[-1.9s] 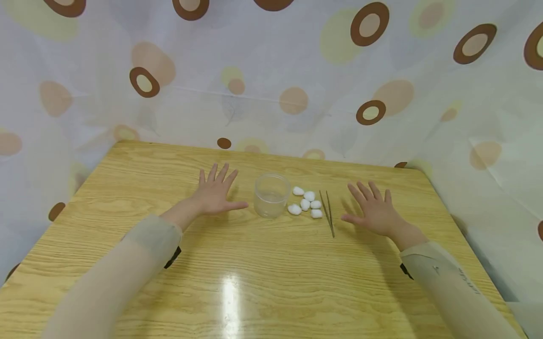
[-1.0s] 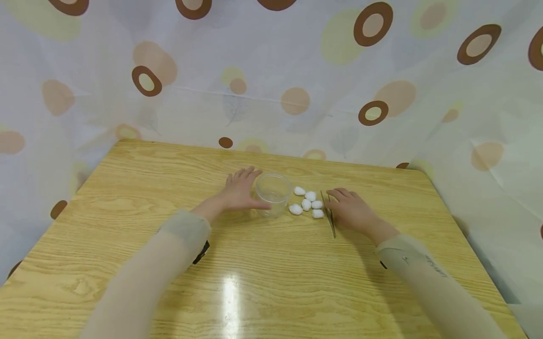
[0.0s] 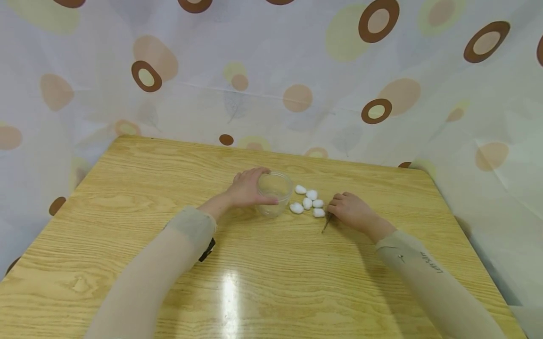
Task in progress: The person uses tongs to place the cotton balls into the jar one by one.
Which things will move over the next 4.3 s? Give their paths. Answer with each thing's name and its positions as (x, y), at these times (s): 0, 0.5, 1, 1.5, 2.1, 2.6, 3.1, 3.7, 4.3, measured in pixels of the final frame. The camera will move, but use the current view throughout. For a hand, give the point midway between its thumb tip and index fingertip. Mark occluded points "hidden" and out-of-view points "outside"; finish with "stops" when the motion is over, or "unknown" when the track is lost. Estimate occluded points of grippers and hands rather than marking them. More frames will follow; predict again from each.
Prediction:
metal tongs: (330, 214) (333, 214) (335, 209) (339, 202) (342, 196) (346, 193) (350, 189) (357, 184) (362, 187)
right hand: (335, 211) (340, 211) (342, 208) (343, 202) (344, 197) (346, 194) (348, 189) (353, 183) (356, 183)

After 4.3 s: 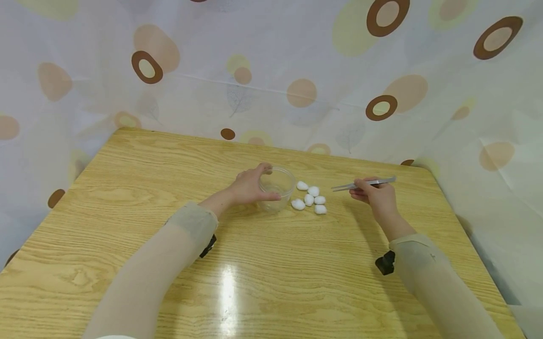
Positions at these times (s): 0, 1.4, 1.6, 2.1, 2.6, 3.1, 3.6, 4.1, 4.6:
metal tongs: (365, 185) (345, 185) (344, 186) (339, 185) (349, 181) (359, 178) (368, 172) (370, 166) (359, 165)
white cotton ball: (314, 191) (314, 191) (314, 191) (311, 191) (319, 188) (327, 184) (334, 177) (334, 172) (323, 173)
right hand: (359, 180) (342, 181) (341, 181) (336, 181) (345, 178) (355, 173) (364, 168) (365, 162) (354, 161)

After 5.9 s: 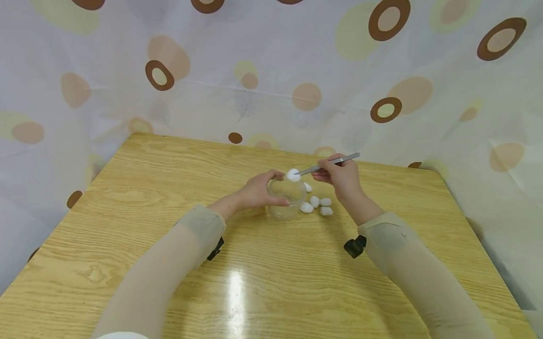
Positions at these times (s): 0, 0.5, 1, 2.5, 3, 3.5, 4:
metal tongs: (327, 165) (329, 165) (338, 165) (359, 191) (352, 191) (353, 190) (361, 187)
white cotton ball: (294, 175) (291, 205) stops
right hand: (325, 162) (326, 162) (335, 161) (355, 187) (349, 187) (350, 186) (359, 183)

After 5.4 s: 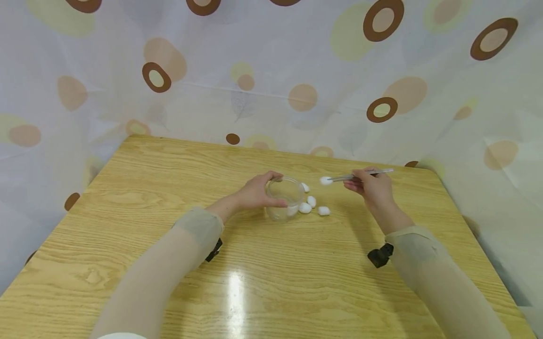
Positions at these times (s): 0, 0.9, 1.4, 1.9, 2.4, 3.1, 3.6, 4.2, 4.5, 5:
metal tongs: (361, 175) (329, 170) (323, 174) (322, 174) (326, 174) (353, 183) (357, 192) (352, 199) stops
white cotton ball: (326, 181) (295, 178) (289, 184) (290, 184) (276, 197) stops
right hand: (358, 171) (327, 167) (321, 170) (321, 170) (325, 169) (349, 179) (355, 188) (350, 195) stops

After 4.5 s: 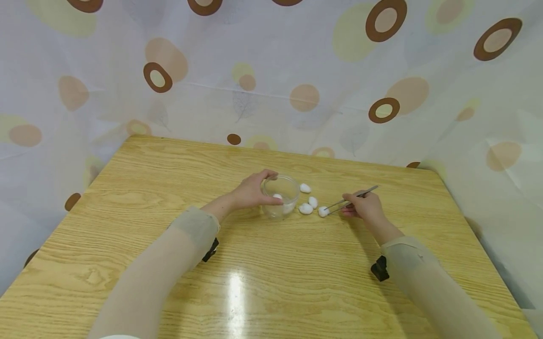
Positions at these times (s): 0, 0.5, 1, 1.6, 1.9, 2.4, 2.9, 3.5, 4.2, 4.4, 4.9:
metal tongs: (350, 199) (353, 197) (357, 192) (365, 186) (368, 183) (370, 178) (360, 172) (344, 172) (318, 173) (317, 173) (321, 171)
white cotton ball: (323, 211) (323, 209) (325, 202) (331, 194) (333, 190) (333, 184) (323, 178) (309, 178) (286, 184) (284, 185) (280, 212)
right hand: (349, 195) (351, 193) (356, 188) (363, 182) (366, 179) (367, 174) (358, 168) (342, 168) (319, 169) (316, 170) (320, 167)

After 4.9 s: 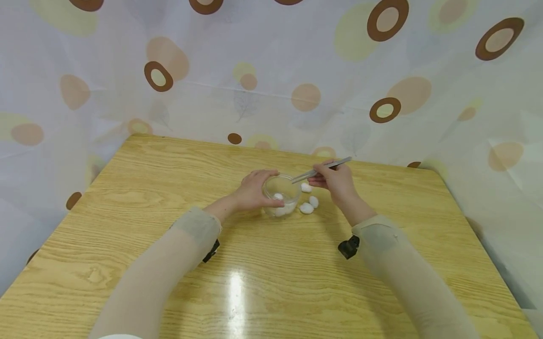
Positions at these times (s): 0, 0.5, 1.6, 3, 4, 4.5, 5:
metal tongs: (322, 170) (339, 171) (331, 179) (351, 175) (349, 170) (347, 166) (326, 166)
white cotton ball: (306, 187) (306, 187) (306, 187) (320, 182) (317, 176) (313, 172) (294, 174)
right hand: (321, 166) (336, 166) (331, 174) (349, 171) (347, 167) (344, 162) (326, 163)

